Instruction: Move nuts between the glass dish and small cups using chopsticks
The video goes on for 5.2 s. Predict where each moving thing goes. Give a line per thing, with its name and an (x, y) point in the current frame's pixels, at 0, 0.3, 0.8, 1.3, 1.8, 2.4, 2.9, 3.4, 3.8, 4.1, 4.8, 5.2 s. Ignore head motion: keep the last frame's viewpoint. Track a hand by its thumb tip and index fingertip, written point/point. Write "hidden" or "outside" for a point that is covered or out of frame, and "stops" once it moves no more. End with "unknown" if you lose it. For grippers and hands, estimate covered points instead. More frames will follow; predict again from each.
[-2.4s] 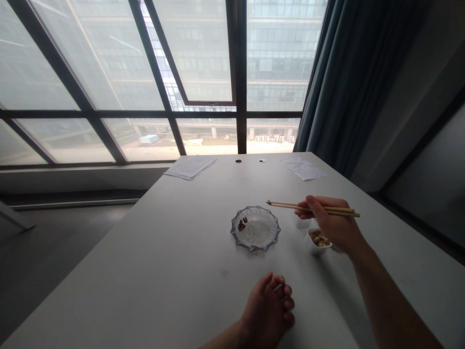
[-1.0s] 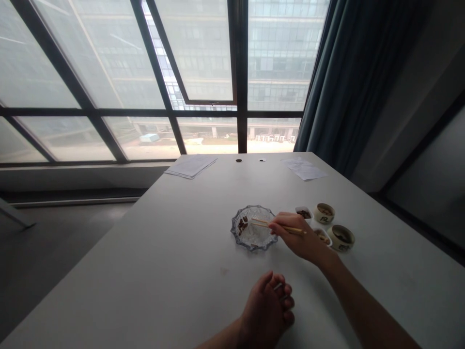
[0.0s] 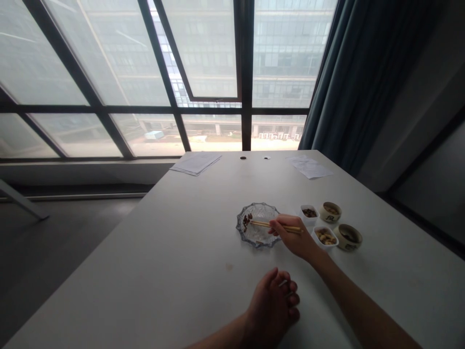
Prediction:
pair of wooden chopsticks: (276, 226) (276, 225) (305, 208) (341, 201) (338, 199) (274, 231) (296, 214) (325, 206) (348, 201) (297, 216) (275, 227) (342, 201)
small dark nut: hidden (250, 221) (271, 206) (307, 207) hidden hidden hidden hidden hidden hidden hidden hidden
small dark nut: hidden hidden hidden hidden hidden (245, 230) (258, 211) hidden hidden hidden hidden hidden
small dark nut: hidden hidden hidden hidden hidden hidden hidden hidden hidden hidden (250, 222) (301, 197)
right hand: (271, 221)/(270, 233) (270, 221)/(267, 229) (296, 200)/(294, 207) (331, 192)/(331, 198) (326, 189)/(325, 196) (267, 227)/(268, 240) (289, 205)/(286, 214) unknown

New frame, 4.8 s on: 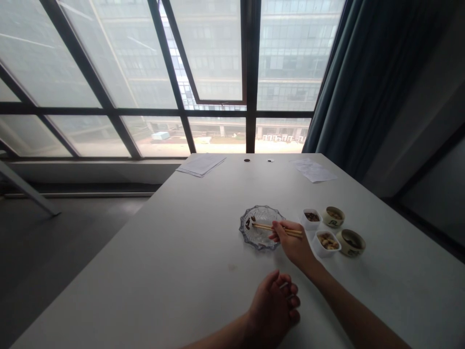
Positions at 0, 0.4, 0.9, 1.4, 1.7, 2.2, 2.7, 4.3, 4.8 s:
pair of wooden chopsticks: (278, 230) (345, 206) (339, 210) (295, 218) (278, 225) (310, 211) hidden (358, 204) (346, 209)
small dark nut: (254, 224) (304, 201) hidden hidden hidden hidden hidden hidden hidden
small dark nut: (253, 218) (253, 218) (253, 218) (253, 218) (253, 219) (272, 202) hidden hidden hidden
right hand: (272, 220)/(271, 232) (329, 195)/(329, 202) (327, 200)/(327, 206) (290, 209)/(287, 218) (275, 218)/(272, 227) (302, 200)/(298, 208) unknown

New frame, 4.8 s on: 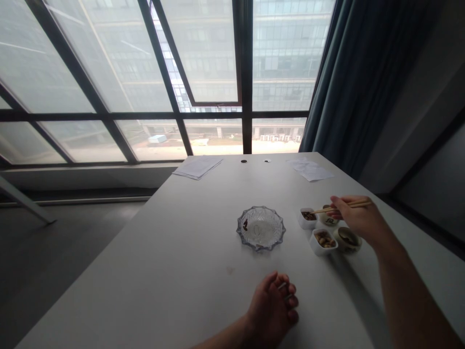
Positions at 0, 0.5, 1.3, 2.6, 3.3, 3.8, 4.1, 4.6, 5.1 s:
pair of wooden chopsticks: (341, 207) (281, 224) (275, 228) (277, 226) (344, 202) (340, 205) (332, 209) (293, 220) (274, 231)
small dark nut: hidden hidden hidden (248, 224) (302, 201) (307, 207) hidden hidden hidden
right hand: (329, 199)/(330, 205) (275, 216)/(273, 227) (272, 220)/(267, 227) (272, 218)/(272, 228) (333, 189)/(332, 198) (329, 195)/(329, 203) (325, 205)/(326, 209) (286, 209)/(285, 220) (268, 223)/(267, 234)

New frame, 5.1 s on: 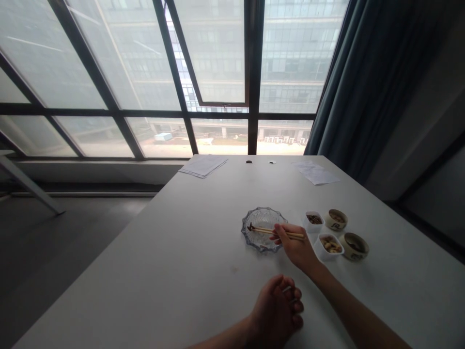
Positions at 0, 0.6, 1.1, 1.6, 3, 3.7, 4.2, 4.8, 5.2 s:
pair of wooden chopsticks: (279, 233) (320, 220) (358, 208) (279, 232) hidden (277, 235) (278, 234) (281, 234) (330, 211)
small dark nut: hidden (249, 229) (249, 229) (249, 229) (249, 229) (249, 228) (252, 232) (253, 232) (288, 206)

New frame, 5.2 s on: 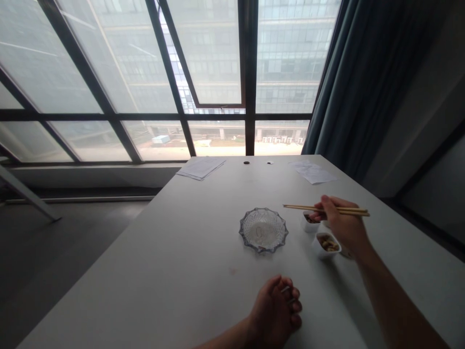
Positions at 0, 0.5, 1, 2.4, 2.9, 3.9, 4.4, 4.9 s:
pair of wooden chopsticks: (325, 209) (341, 211) (404, 207) (375, 253) stops
white square plastic cup: (327, 246) (327, 246) (327, 246) (327, 246) (327, 246) (327, 246) (327, 246) (319, 238)
bunch of tan nuts: (328, 243) (328, 243) (328, 243) (328, 243) (328, 243) (328, 243) (328, 243) (320, 235)
small dark nut: (285, 206) (310, 218) hidden hidden hidden hidden hidden hidden
left hand: (284, 277)/(289, 285) (283, 277)/(288, 285) (283, 275)/(287, 282) (293, 309)/(290, 275) (272, 314)/(275, 280) (277, 317)/(279, 314) (305, 253)/(300, 243) (320, 235)/(312, 227)
right hand: (317, 196)/(314, 207) (329, 202)/(330, 208) (402, 199)/(391, 197) (383, 269)/(367, 253) (291, 291)/(288, 264) (314, 274)/(305, 276) (330, 274)/(321, 276) (374, 262)/(359, 255)

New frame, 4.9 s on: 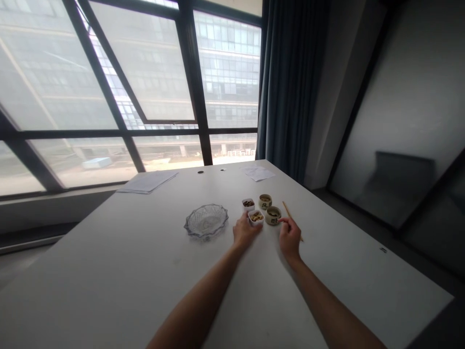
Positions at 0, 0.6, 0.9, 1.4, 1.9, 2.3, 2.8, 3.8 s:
pair of wooden chopsticks: (291, 219) (292, 221) (298, 222) (293, 212) (299, 212) (266, 220) (237, 213) (299, 176)
white square plastic cup: (255, 220) (255, 221) (255, 221) (256, 220) (250, 209) (214, 213) (192, 212) (252, 223)
bunch of tan nuts: (256, 217) (255, 218) (255, 218) (256, 217) (250, 207) (215, 210) (201, 225) (201, 225)
right hand: (285, 224)/(278, 222) (289, 228)/(295, 225) (284, 228)/(290, 224) (283, 218)/(285, 218) (316, 212)/(298, 211) (279, 211)/(265, 219) (244, 197)/(236, 211) (319, 162)/(298, 174)

